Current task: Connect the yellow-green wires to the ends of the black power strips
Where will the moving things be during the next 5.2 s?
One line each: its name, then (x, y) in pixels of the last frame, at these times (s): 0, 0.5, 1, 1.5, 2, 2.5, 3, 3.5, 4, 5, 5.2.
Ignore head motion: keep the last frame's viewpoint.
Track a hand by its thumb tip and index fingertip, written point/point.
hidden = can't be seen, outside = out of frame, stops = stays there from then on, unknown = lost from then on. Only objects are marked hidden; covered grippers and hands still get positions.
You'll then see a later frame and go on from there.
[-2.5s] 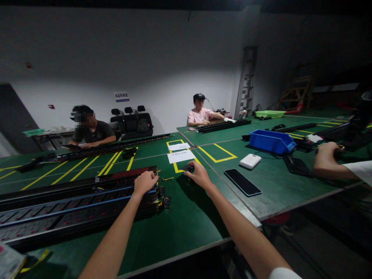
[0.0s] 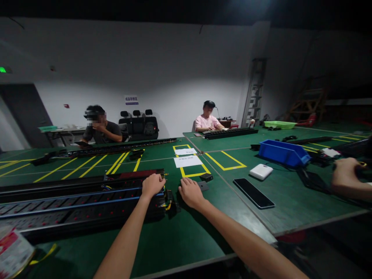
right hand: (180, 187)/(179, 182) (180, 201)/(177, 202) (177, 206)/(178, 205) (176, 204)/(177, 205) (174, 204)/(176, 206) (174, 202)/(176, 206) stops

